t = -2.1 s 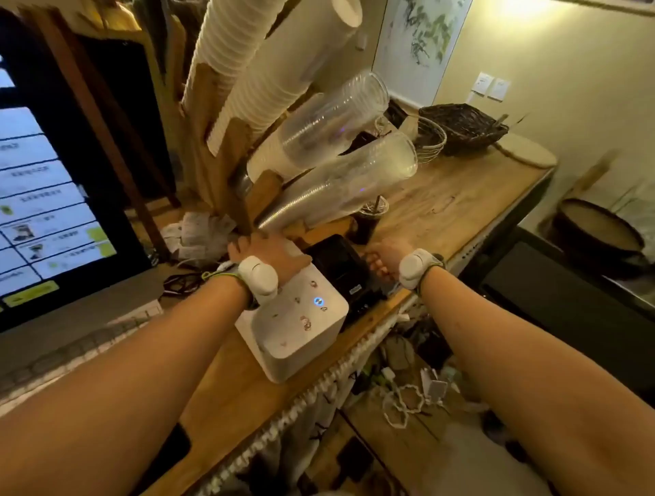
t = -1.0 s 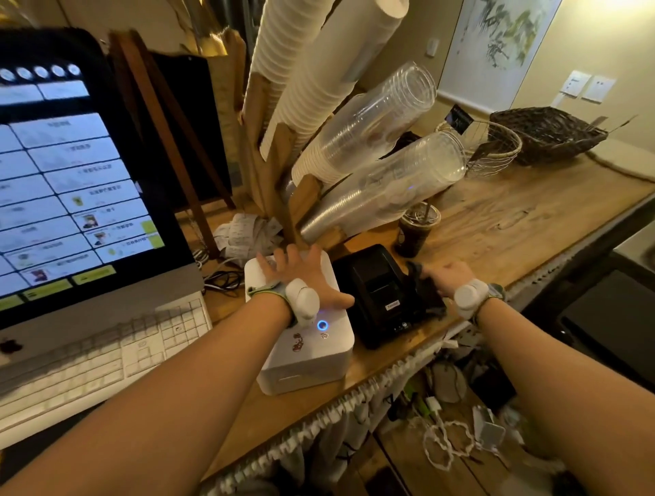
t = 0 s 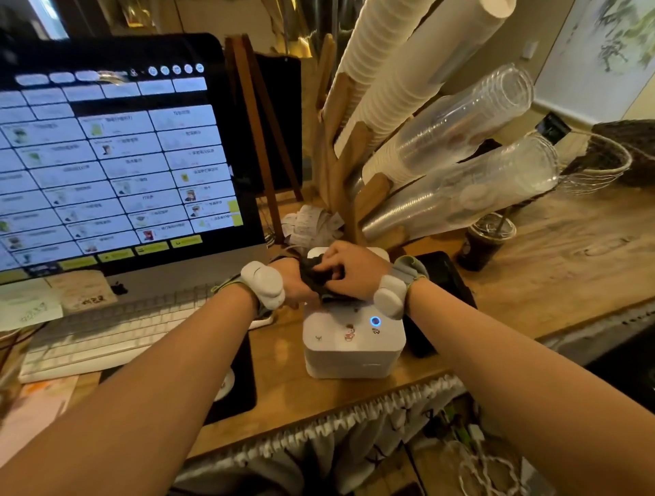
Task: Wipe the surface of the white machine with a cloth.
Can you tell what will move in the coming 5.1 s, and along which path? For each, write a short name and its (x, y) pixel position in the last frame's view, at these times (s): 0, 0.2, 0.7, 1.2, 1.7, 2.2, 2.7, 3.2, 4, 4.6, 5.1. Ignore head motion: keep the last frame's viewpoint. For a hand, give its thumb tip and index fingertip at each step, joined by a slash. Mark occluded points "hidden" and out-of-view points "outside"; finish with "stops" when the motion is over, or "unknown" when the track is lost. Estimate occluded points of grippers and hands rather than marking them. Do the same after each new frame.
dark gray cloth: (320, 278) (336, 258) (340, 260) (352, 275) (351, 272) (327, 276) (316, 305) (324, 329) (357, 315) (387, 309) (386, 272)
left hand: (322, 302)/(316, 289) (336, 304)/(304, 270) (312, 268)/(317, 236) (330, 260)/(343, 254) (331, 244)/(342, 231) (326, 247)/(338, 243) (337, 247)/(339, 243) (337, 247)/(338, 246) (331, 244)/(340, 247) (355, 258)/(353, 249) (362, 265)/(355, 248)
right hand: (326, 282)/(315, 267) (342, 253)/(334, 242) (345, 256)/(335, 244) (360, 269)/(349, 251) (362, 267)/(344, 251) (329, 273)/(310, 263) (328, 307)/(296, 306) (338, 331)/(308, 338) (368, 322)/(349, 316) (391, 314)/(379, 302) (386, 284)/(387, 256)

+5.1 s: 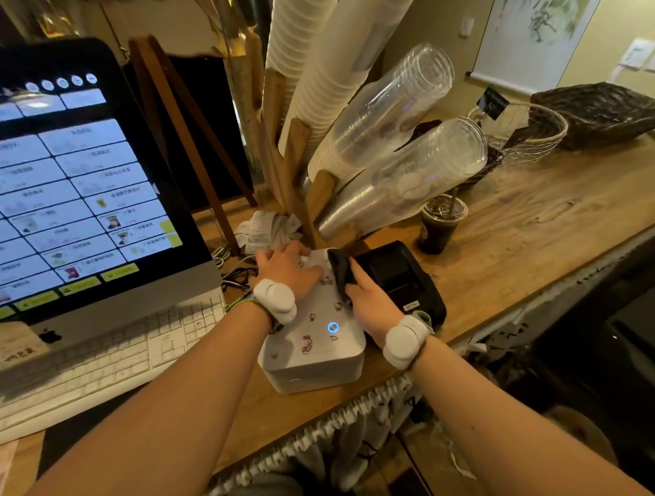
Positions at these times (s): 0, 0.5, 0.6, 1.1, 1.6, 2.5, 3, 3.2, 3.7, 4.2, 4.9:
dark gray cloth: (341, 273) (356, 298) (354, 280) (345, 276) (360, 308) (365, 360) (364, 343) (363, 372) (336, 375) (320, 393) (284, 394)
right hand: (343, 284)/(341, 255) (348, 280)/(342, 283) (345, 266)/(334, 269) (355, 261)/(333, 266) (369, 291)/(352, 286) (375, 318)/(351, 313) (381, 332)/(361, 315) (369, 377)/(358, 333) (347, 370)/(357, 367) (332, 379)/(333, 378) (299, 381)/(300, 383)

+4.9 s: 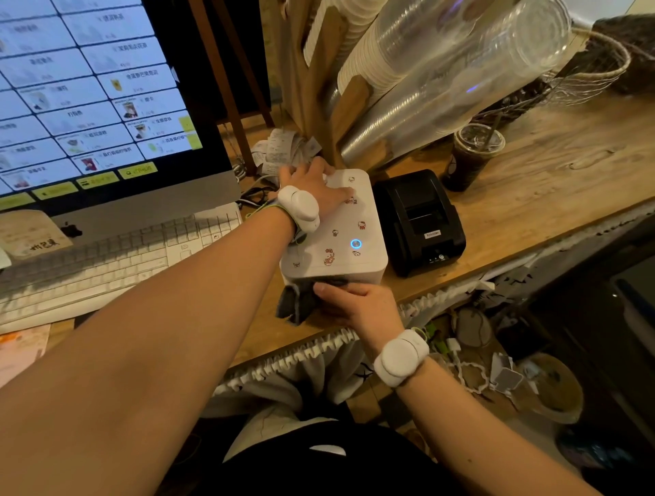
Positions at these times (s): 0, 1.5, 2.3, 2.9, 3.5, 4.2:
dark gray cloth: (305, 301) (296, 261) (296, 181) (283, 194) (283, 207) (284, 274)
left hand: (352, 186)/(333, 168) (312, 229)/(285, 228) (304, 170)/(297, 162) (289, 182)/(301, 190) (278, 194)/(300, 207) (279, 261)/(289, 253)
right hand: (321, 290)/(320, 294) (339, 189)/(350, 185) (352, 186)/(358, 193) stops

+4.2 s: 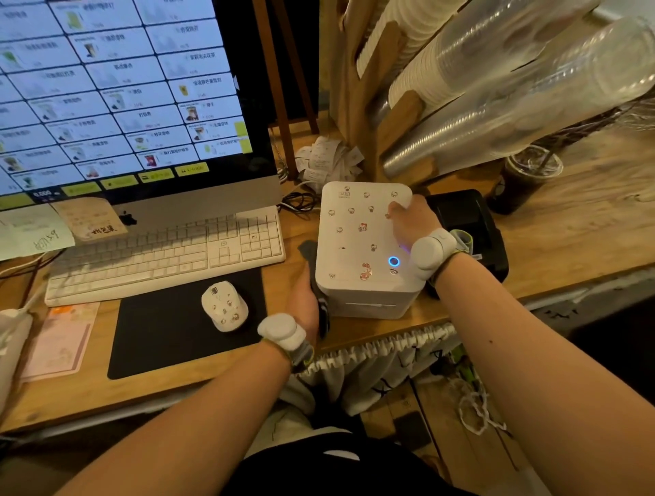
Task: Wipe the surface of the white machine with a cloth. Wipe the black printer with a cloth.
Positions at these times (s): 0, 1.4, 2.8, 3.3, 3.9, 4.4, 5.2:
dark gray cloth: (315, 281) (344, 207) (348, 191) (361, 200) (322, 216) (325, 223) (378, 221)
left hand: (312, 267)/(322, 261) (370, 171)/(363, 179) (392, 173)/(376, 171) (391, 170)/(378, 180) (321, 191)/(332, 211) (326, 213)/(331, 212) (438, 235)/(443, 223)
right hand: (395, 203)/(401, 206) (391, 197)/(398, 206) (387, 200)/(382, 207) (386, 199)/(381, 207) (386, 200)/(381, 211) (387, 201)/(382, 212) (432, 220)/(420, 226)

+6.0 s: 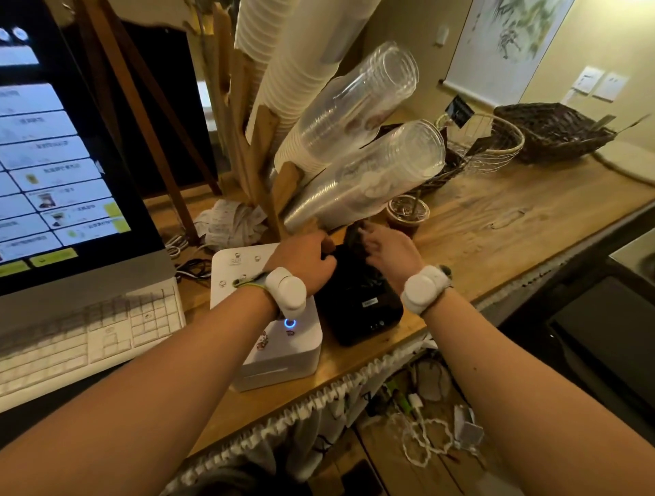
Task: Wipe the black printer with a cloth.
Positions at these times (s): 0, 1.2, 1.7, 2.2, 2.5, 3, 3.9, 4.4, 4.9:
dark gray cloth: (351, 243) (372, 246) (369, 248) (366, 247) (358, 250) (369, 246) (350, 255) (340, 268) (342, 288)
left hand: (332, 255)/(331, 245) (357, 248)/(352, 237) (358, 247)/(356, 249) (357, 242)/(349, 246) (354, 251)/(341, 253) (365, 241)/(359, 245) (379, 271)/(346, 246) (370, 269)/(320, 268) (369, 287)/(323, 285)
right hand: (366, 244)/(356, 234) (381, 260)/(371, 274) (380, 261)/(371, 268) (379, 260)/(373, 267) (378, 261)/(369, 270) (369, 260)/(365, 260) (371, 262)/(367, 262) (371, 260)/(366, 258) (372, 260)/(369, 257)

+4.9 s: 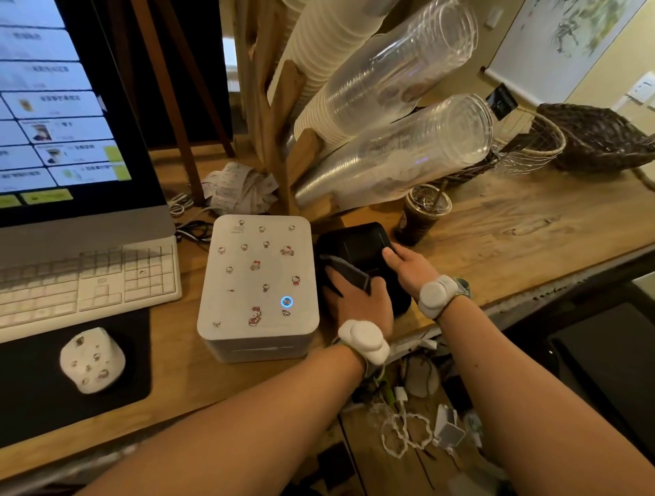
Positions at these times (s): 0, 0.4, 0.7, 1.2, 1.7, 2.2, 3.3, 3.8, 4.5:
dark gray cloth: (347, 274) (339, 260) (346, 274) (357, 299) (368, 239) (365, 239) (367, 265) (391, 286) (394, 298)
left hand: (375, 277)/(327, 267) (362, 259)/(320, 252) (358, 281)/(325, 265) (373, 319)/(332, 288) (372, 251)/(370, 229) (347, 251)/(348, 233) (350, 249)/(363, 225) (349, 258)/(358, 239) (386, 296)/(396, 237)
right hand: (383, 249)/(380, 245) (382, 249)/(377, 246) (382, 249)/(377, 246) (380, 245)/(379, 246) (378, 246)/(384, 245) (369, 247)/(369, 232) (372, 293)/(372, 281) (394, 298)/(402, 295) (395, 319)/(396, 322)

